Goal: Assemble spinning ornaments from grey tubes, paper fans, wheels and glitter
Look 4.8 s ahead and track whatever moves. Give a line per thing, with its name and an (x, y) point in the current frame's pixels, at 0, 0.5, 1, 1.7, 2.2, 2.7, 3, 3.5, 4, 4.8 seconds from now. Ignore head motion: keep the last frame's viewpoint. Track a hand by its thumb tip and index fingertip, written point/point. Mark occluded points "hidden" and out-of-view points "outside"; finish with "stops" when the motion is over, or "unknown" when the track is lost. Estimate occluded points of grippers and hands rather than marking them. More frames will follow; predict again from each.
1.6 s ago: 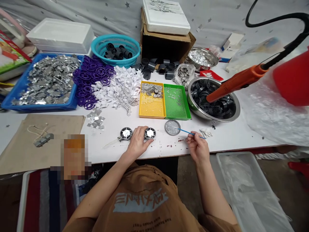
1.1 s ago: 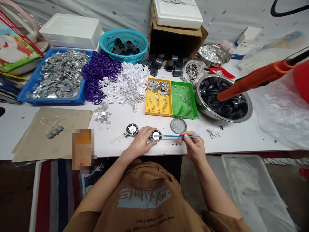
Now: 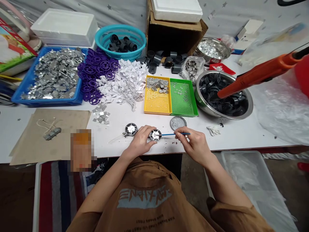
thin blue paintbrush: (173, 134) (174, 133) (173, 134) (177, 135) (199, 129) (199, 130) (195, 130) (198, 130) (198, 130) (179, 137)
right hand: (178, 133)/(175, 135) (179, 132)/(177, 134) (179, 133)/(176, 135) (181, 136)/(177, 136) (203, 128)/(201, 128) (206, 130)/(203, 130) (202, 129)/(200, 130) (204, 130)/(202, 130) (207, 127)/(203, 132) (186, 137)/(182, 136)

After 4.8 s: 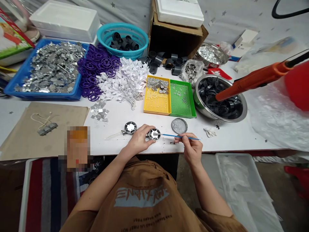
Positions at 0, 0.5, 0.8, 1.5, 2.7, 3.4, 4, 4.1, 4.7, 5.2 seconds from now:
thin blue paintbrush: (178, 137) (177, 135) (178, 137) (179, 137) (192, 139) (178, 139) (179, 139) (177, 139) (179, 139) (180, 139)
right hand: (185, 136)/(180, 136) (183, 134)/(180, 134) (184, 137)/(181, 137) (185, 137)/(181, 137) (200, 140)/(196, 139) (182, 142)/(179, 140) (182, 142)/(179, 139) (181, 142)/(177, 139) (182, 143)/(178, 140) (183, 143)/(179, 141)

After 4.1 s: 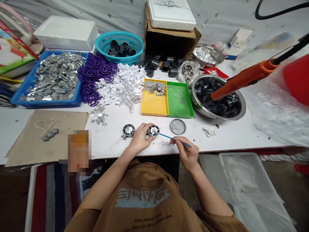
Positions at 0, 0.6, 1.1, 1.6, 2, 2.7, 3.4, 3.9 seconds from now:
grey tube ornament with silver fan wheel: (154, 130) (153, 131) (154, 130) (153, 130) (154, 130) (152, 122) (151, 119) (151, 119)
thin blue paintbrush: (174, 140) (175, 140) (176, 139) (177, 139) (177, 139) (205, 136) (197, 137) (198, 136)
left hand: (153, 136)/(154, 125) (153, 136)/(155, 125) (153, 136)/(155, 125) (153, 136)/(155, 125) (153, 136)/(155, 125) (152, 126)/(152, 116) (183, 156)/(184, 146) (188, 157)/(188, 145)
right hand: (178, 142)/(174, 140) (179, 143)/(175, 141) (180, 143)/(175, 141) (181, 142)/(177, 141) (182, 142)/(177, 141) (211, 137)/(207, 135) (204, 137)/(200, 137) (204, 139)/(201, 137)

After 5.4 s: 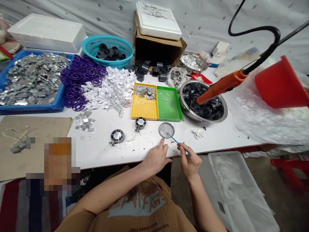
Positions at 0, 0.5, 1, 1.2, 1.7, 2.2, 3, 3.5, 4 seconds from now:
grey tube ornament with silver fan wheel: (117, 136) (117, 136) (117, 136) (117, 136) (117, 136) (118, 138) (118, 143) stops
thin blue paintbrush: (178, 143) (183, 138) (183, 140) (186, 142) (183, 136) (161, 138) (136, 141) stops
left hand: (171, 161)/(167, 149) (175, 162)/(171, 148) (175, 160)/(172, 147) (175, 158)/(172, 146) (144, 139)/(143, 131) (123, 142)/(119, 131) (120, 150)/(118, 137) stops
right hand: (181, 148)/(179, 144) (186, 141)/(184, 138) (186, 143)/(184, 141) (190, 144)/(188, 142) (192, 137)/(188, 139) (170, 137)/(167, 137) (141, 140)/(139, 139) stops

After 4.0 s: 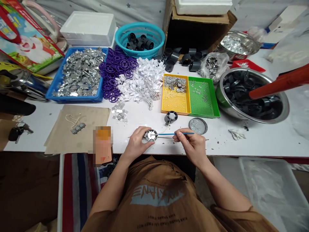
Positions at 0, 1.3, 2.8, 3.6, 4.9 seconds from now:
thin blue paintbrush: (173, 134) (173, 134) (174, 143) (174, 142) (175, 138)
right hand: (178, 134)/(175, 134) (180, 132)/(177, 133) (179, 145)/(175, 144) (178, 145)/(173, 144) (181, 141)/(176, 141)

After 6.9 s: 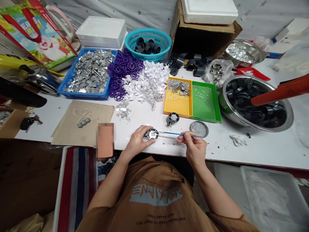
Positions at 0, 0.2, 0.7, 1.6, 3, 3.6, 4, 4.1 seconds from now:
grey tube ornament with silver fan wheel: (152, 134) (152, 134) (152, 134) (154, 126) stops
thin blue paintbrush: (179, 134) (174, 134) (177, 137) (215, 136) stops
smartphone: (105, 140) (105, 140) (105, 140) (105, 140) hidden (61, 77) (60, 87) (60, 87)
left hand: (153, 140)/(154, 128) (153, 140)/(154, 129) (153, 140)/(154, 128) (149, 132)/(146, 120) unknown
right hand: (184, 133)/(182, 134) (181, 132)/(178, 133) (183, 137)/(181, 137) (221, 145)/(219, 144) unknown

